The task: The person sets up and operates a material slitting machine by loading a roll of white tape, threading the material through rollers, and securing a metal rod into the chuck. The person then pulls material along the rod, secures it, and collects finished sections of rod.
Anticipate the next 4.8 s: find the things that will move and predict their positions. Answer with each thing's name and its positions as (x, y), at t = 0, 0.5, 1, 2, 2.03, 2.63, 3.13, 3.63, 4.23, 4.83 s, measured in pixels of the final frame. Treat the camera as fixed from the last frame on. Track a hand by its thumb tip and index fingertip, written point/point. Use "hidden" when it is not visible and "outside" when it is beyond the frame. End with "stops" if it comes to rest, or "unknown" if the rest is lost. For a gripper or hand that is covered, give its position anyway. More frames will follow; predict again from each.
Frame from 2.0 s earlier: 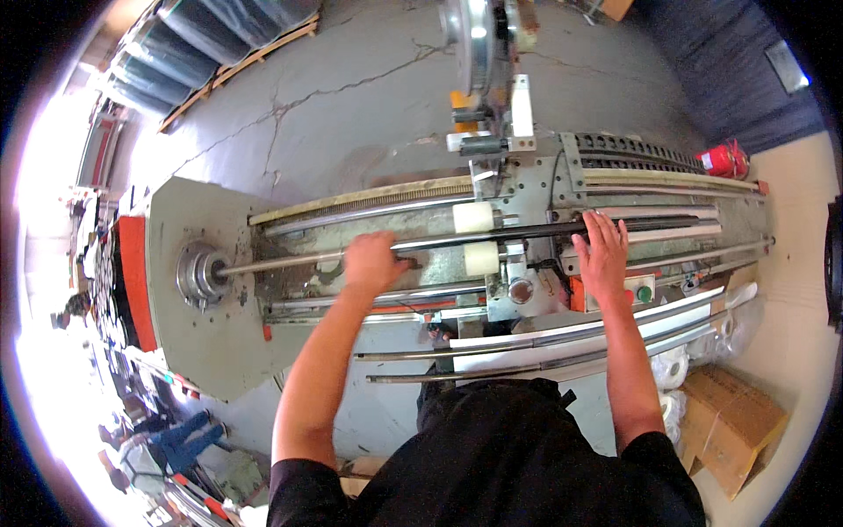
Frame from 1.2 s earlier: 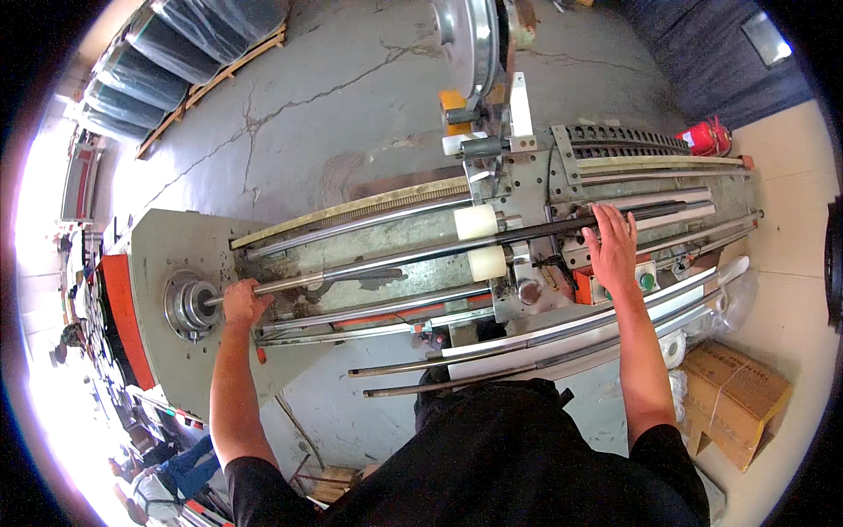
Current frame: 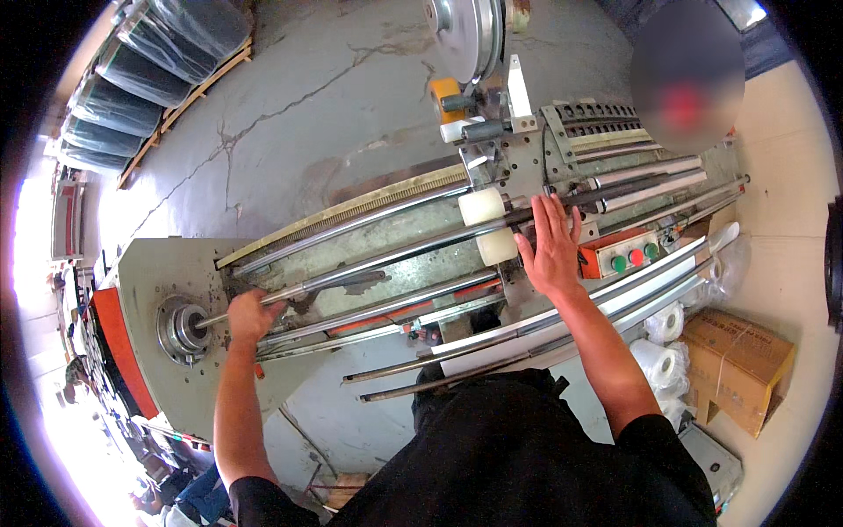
long metal rod with dark wrapping: (428, 245) (410, 251) (377, 262) (416, 251) (413, 252) (408, 257) (396, 258) (433, 242) (428, 246) (426, 245)
left hand: (280, 305)/(266, 297) (471, 242)/(458, 230) (279, 308)/(267, 300) (322, 290)/(319, 280) (308, 297)/(304, 286) (462, 268)/(452, 227) (337, 286)/(328, 279) (329, 295)/(314, 276) (483, 239)/(470, 225) (268, 311)/(258, 302)
right hand: (520, 235)/(538, 198) (528, 232)/(540, 195) (543, 225)/(551, 191) (545, 228)/(558, 193) (544, 228)/(557, 192) (548, 226)/(563, 190) (560, 222)/(570, 190) stops

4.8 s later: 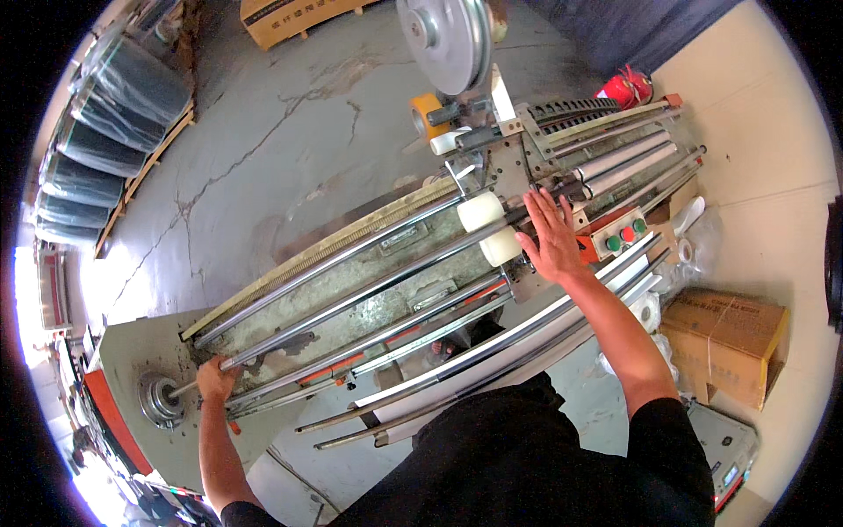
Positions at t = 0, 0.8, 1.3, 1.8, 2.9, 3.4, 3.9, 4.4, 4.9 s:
long metal rod with dark wrapping: (382, 282) (366, 289) (355, 297) (365, 291) (364, 299) (372, 290) (356, 298) (346, 300) (359, 296)
left hand: (243, 368)/(232, 360) (461, 262)/(444, 240) (268, 349)/(263, 340) (314, 337)/(293, 313) (285, 350)/(269, 324) (383, 303)/(364, 264) (474, 262)/(465, 235) (470, 258)/(466, 223) (473, 262)/(465, 218)
right hand: (520, 232)/(530, 193) (518, 234)/(526, 194) (520, 234)/(527, 195) (517, 234)/(525, 194) (467, 182)/(476, 191) (457, 192)/(468, 193) (469, 164)/(472, 178) (533, 247)/(527, 250) (557, 293)/(555, 293)

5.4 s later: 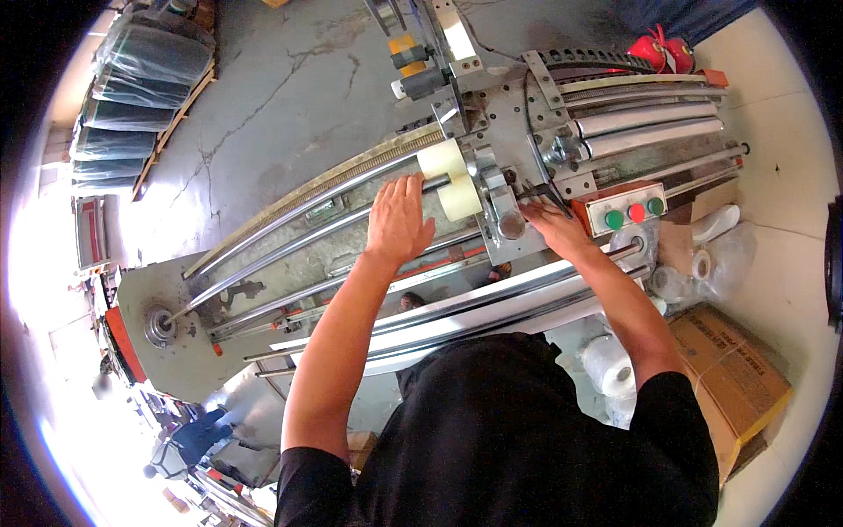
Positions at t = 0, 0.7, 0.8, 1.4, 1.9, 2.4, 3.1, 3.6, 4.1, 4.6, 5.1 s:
long metal rod with dark wrapping: (296, 245) (301, 240) (304, 238) (295, 232) (295, 234) (288, 244) (288, 252) (289, 250) (299, 245) (302, 241) (286, 263)
small strip of white tape: hidden (543, 254) (540, 257) (454, 202) (444, 193) (432, 148) (443, 169) (442, 159) (464, 232) (528, 237) hidden
left hand: (429, 217)/(417, 169) (451, 189)/(421, 140) (450, 190)/(423, 134) (433, 177)/(419, 157) (439, 181)/(437, 180) (433, 176)/(427, 181) (435, 185)/(419, 187) (431, 189)/(421, 181) (448, 190)/(444, 195) (448, 188)/(438, 194) (491, 187)/(483, 186)
right hand: (538, 223)/(521, 206) (545, 265)/(554, 250) (543, 268)/(554, 253) (455, 202)/(471, 192) (444, 202)/(459, 192) (455, 135)/(447, 145) (462, 147)/(456, 164) (457, 134)/(445, 144) (445, 224)/(441, 231) (530, 248)/(531, 228) (511, 271)/(505, 256)

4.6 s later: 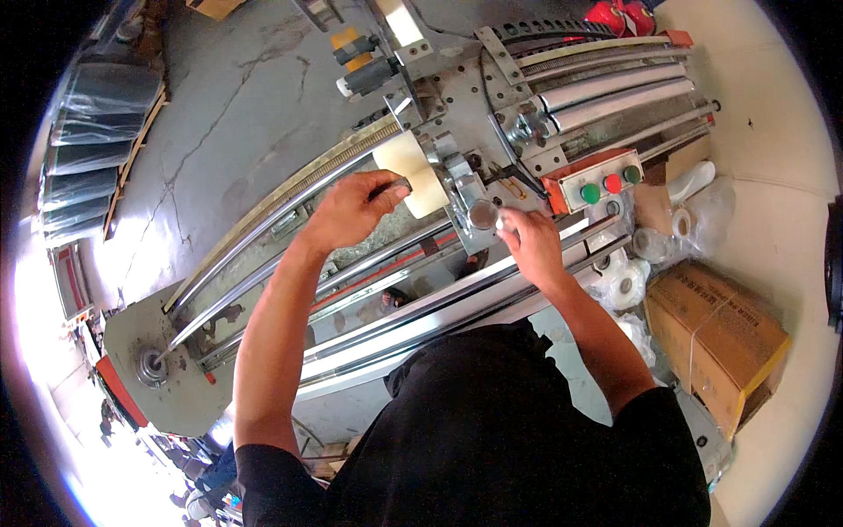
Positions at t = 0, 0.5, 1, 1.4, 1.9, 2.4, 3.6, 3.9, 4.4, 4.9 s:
long metal rod with dark wrapping: (266, 269) (258, 286) (264, 284) (262, 275) (361, 303) (386, 317) (415, 306) (413, 319) (411, 328) (381, 347)
left hand: (408, 188)/(399, 195) (454, 179)/(446, 178) (272, 227)/(232, 242) (212, 298)/(222, 295) (381, 303)/(366, 303) (409, 324)/(403, 304) (413, 307)/(421, 314) (418, 309)/(422, 317) (408, 330)/(413, 332) (281, 399)/(284, 400)
right hand: (504, 235)/(503, 214) (487, 261)/(479, 247) (382, 196)/(375, 199) (408, 160)/(406, 171) (646, 137)/(626, 136) (625, 203)/(623, 176) (613, 176)/(614, 199) (609, 214)/(596, 217) (592, 215)/(597, 225) (475, 312)/(486, 308)

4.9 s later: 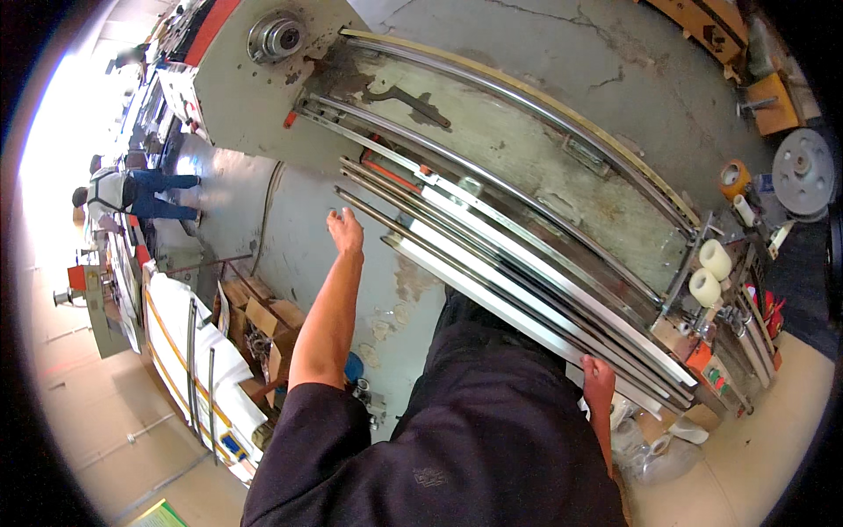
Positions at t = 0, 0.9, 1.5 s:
left hand: (349, 203)/(345, 206) (352, 156)/(362, 162) (354, 146)/(356, 161)
right hand: (589, 359)/(588, 363) (585, 345)/(583, 345) (596, 341)/(592, 339)

